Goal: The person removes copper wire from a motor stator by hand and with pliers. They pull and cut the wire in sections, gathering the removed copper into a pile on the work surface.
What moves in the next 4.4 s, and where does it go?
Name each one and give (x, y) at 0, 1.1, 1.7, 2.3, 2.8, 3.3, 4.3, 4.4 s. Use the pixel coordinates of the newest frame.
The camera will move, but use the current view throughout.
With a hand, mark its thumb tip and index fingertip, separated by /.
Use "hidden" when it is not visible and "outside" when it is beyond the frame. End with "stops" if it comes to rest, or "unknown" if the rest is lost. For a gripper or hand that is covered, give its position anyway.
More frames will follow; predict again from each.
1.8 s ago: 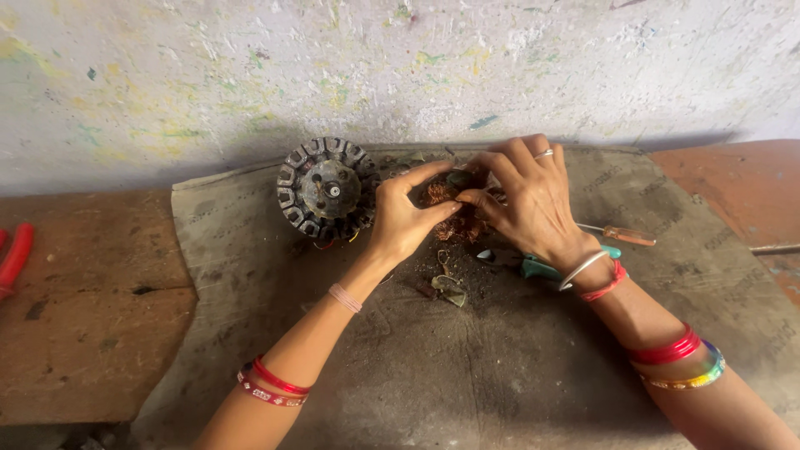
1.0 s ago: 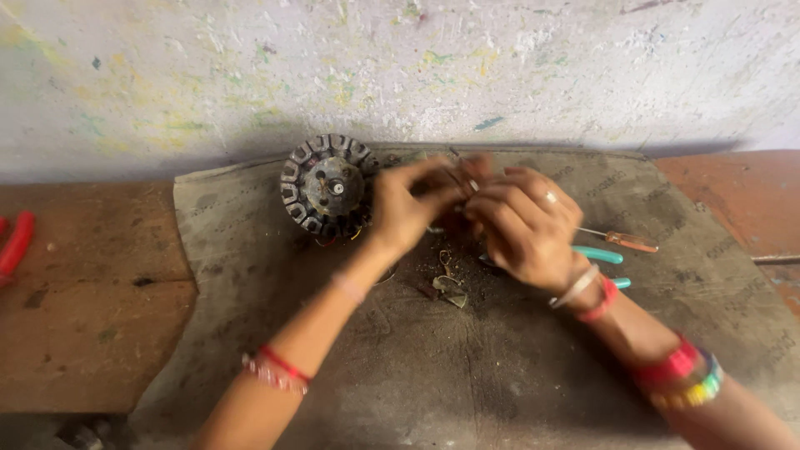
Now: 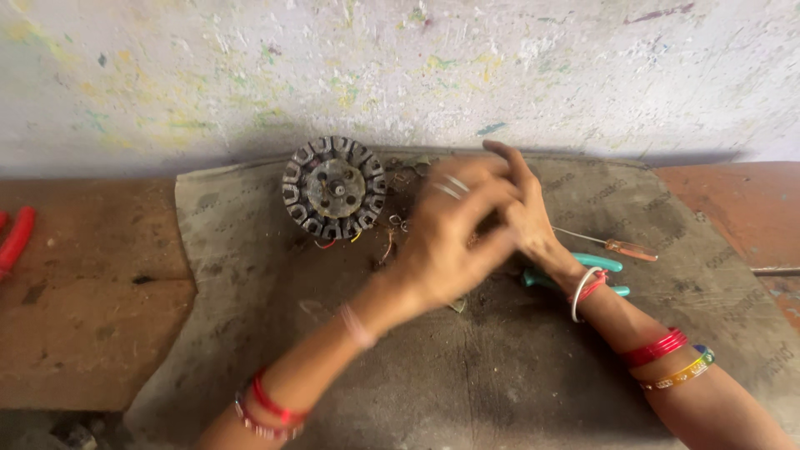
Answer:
small stator with frayed copper windings: hidden (468, 195) (477, 202) (449, 182) (450, 184) (454, 184) stops
teal-handled cutting pliers: (536, 271) (536, 271) (536, 271) (536, 271) (541, 278) (538, 270) (488, 237) (487, 237)
left hand: (532, 219)/(524, 201) (549, 302)/(556, 262) (471, 179)/(471, 173) (426, 155)/(436, 151) (430, 156)/(445, 151) (432, 158)/(445, 155) (443, 164)/(443, 151) (444, 164)/(442, 151)
right hand: (477, 175)/(485, 142) (487, 176)/(489, 157) (501, 171)/(493, 145) (518, 190)/(513, 185) (571, 313)/(545, 257) (567, 272)/(571, 266) (485, 235)/(499, 260) (485, 234)/(497, 259)

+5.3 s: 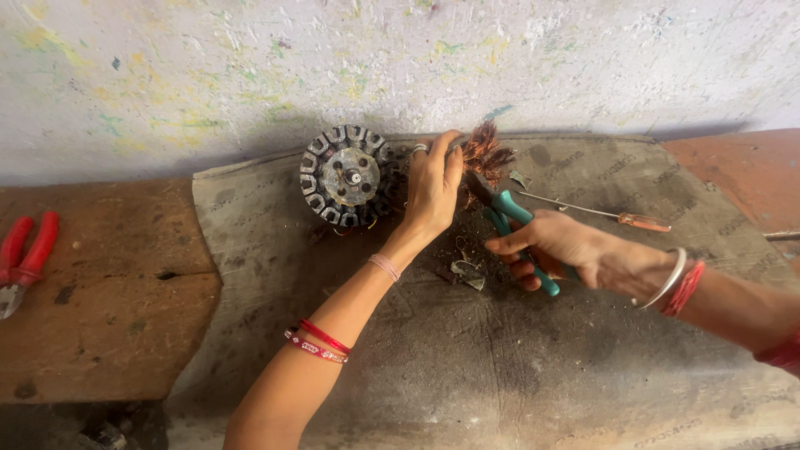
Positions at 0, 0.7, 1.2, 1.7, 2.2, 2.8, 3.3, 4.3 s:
teal-handled cutting pliers: (506, 217) (510, 240) (515, 245) stops
right hand: (492, 246)/(512, 248) (510, 260)/(535, 233) (471, 175)/(473, 158) (468, 169)/(474, 149) (479, 166)/(482, 150) (504, 154)/(498, 143) (469, 167)/(501, 117) (504, 149)/(506, 114)

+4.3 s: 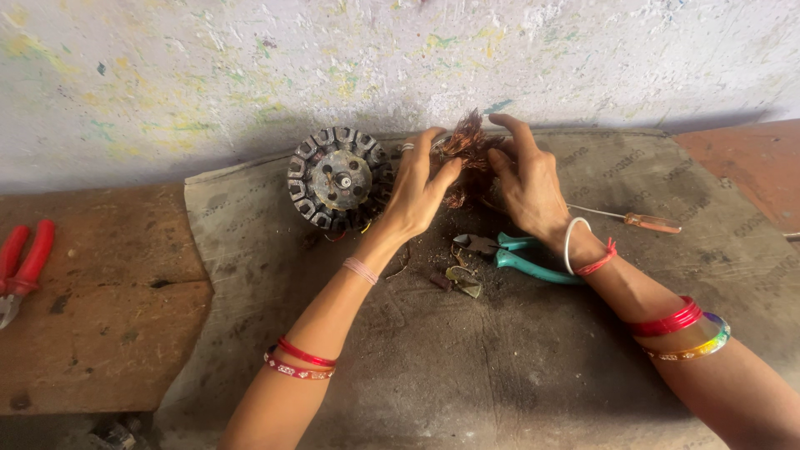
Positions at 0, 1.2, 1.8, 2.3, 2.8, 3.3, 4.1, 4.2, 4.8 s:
small stator with frayed copper windings: (465, 161) (466, 163) (465, 163) (464, 168) (464, 169) (466, 172) (473, 172) stops
teal-handled cutting pliers: (510, 251) (510, 251) (510, 251) (510, 251) (512, 252) (523, 228) (508, 221) stops
left hand: (460, 161)/(443, 132) (454, 157)/(441, 126) (453, 156)/(440, 127) (453, 158)/(442, 132) (453, 171)/(446, 135) (457, 158)/(449, 139) (468, 163)/(458, 141) stops
right hand: (494, 153)/(495, 116) (468, 169)/(490, 114) (482, 157)/(494, 112) (511, 188)/(507, 151) (570, 271)/(543, 237) (521, 237)/(524, 253) (510, 229)/(519, 242) (510, 231)/(518, 244) (501, 261)/(499, 250)

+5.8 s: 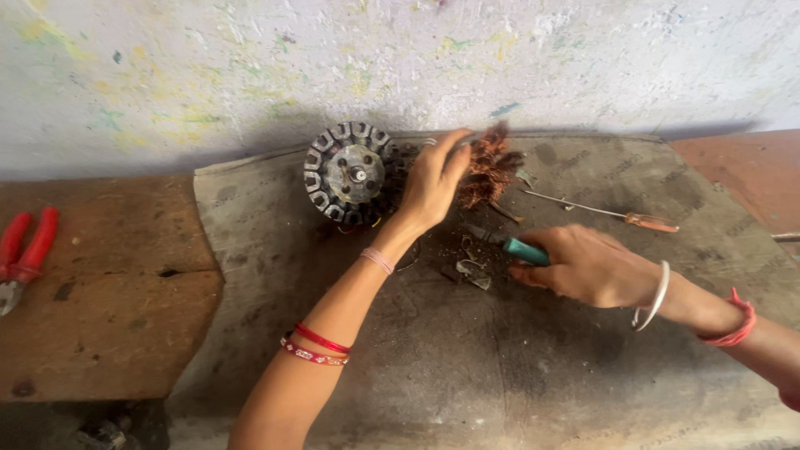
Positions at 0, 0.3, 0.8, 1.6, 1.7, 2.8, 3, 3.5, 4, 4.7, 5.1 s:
small stator with frayed copper windings: (479, 170) (473, 163) (475, 159) (480, 159) (479, 157) (480, 158) (482, 157) (484, 158) (474, 155) stops
left hand: (466, 151)/(472, 140) (460, 144)/(465, 130) (466, 145)/(468, 133) (469, 149)/(463, 132) (468, 149)/(462, 131) (472, 152)/(462, 129) (475, 152)/(464, 128) (475, 150)/(465, 126) (461, 142)/(458, 125) (485, 176)/(464, 133) (474, 162)/(452, 126)
right hand: (508, 269)/(526, 271) (500, 200)/(515, 186) (479, 166)/(482, 139) (493, 168)/(490, 146) (488, 172)/(486, 149) (496, 145)/(524, 115) (481, 154)/(503, 123) (517, 143)/(528, 107) (499, 146)/(511, 103) (507, 167)/(519, 101) (500, 165)/(514, 104)

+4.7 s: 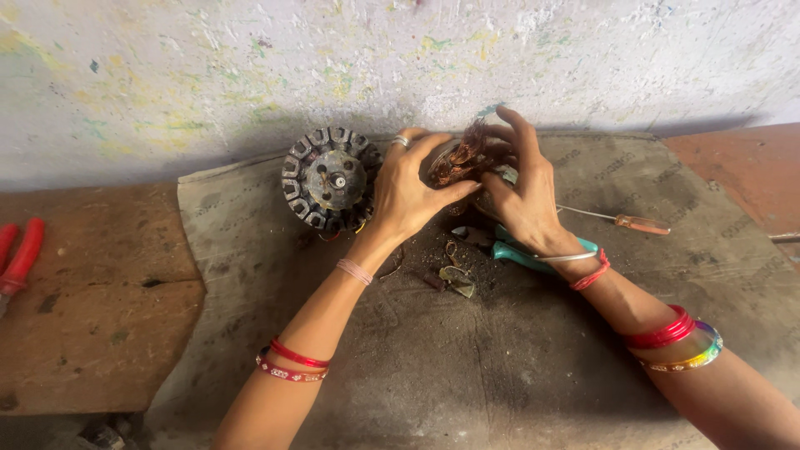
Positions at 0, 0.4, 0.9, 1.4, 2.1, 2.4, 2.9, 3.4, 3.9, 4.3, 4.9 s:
left hand: (468, 186)/(445, 141) (457, 171)/(433, 134) (455, 174)/(443, 133) (453, 173)/(442, 133) (453, 169)/(442, 134) (442, 173)/(440, 131) (449, 171)/(443, 131) (448, 173)/(441, 133) (453, 172)/(444, 130) (448, 170)/(444, 130) (435, 172)/(439, 136)
right hand: (490, 177)/(500, 108) (483, 175)/(495, 111) (466, 171)/(493, 114) (480, 160)/(493, 113) (464, 172)/(488, 118) (480, 163)/(491, 113) (464, 177)/(487, 114) (472, 171)/(486, 112) (464, 172)/(487, 113) (473, 172)/(486, 114) (478, 170)/(500, 101)

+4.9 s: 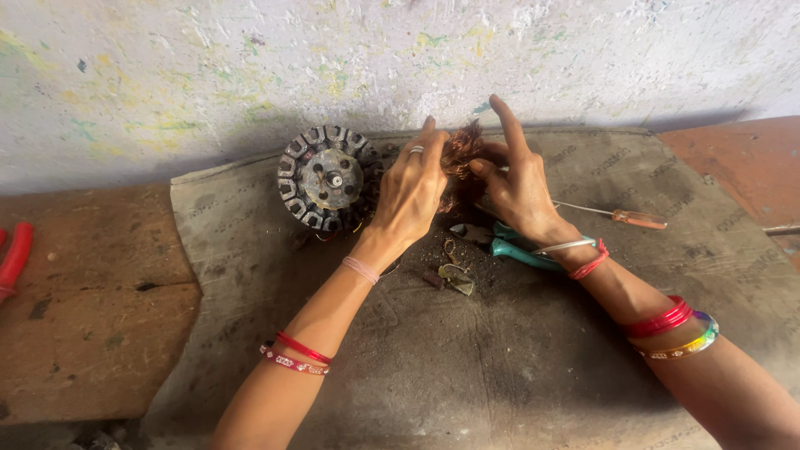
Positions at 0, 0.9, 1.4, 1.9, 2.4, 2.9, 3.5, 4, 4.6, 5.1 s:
teal-handled cutting pliers: (505, 240) (505, 240) (505, 240) (505, 240) (510, 238) (515, 222) (492, 212) (491, 208) (495, 216) (519, 233)
left hand: (434, 167)/(438, 131) (439, 147)/(432, 127) (440, 147)/(432, 128) (445, 148)/(436, 128) (444, 182)/(436, 125) (437, 175)/(444, 175) (433, 178)/(449, 143) (435, 177)/(451, 145) (436, 170)/(448, 153) (441, 165)/(447, 152)
right hand: (477, 164)/(498, 96) (468, 181)/(462, 160) (470, 185)/(458, 161) (479, 183)/(472, 158) (533, 275)/(518, 214) (539, 250)/(544, 246) (501, 232)/(502, 236) (492, 230)/(489, 240) (503, 246)/(513, 252) (518, 234)/(541, 211)

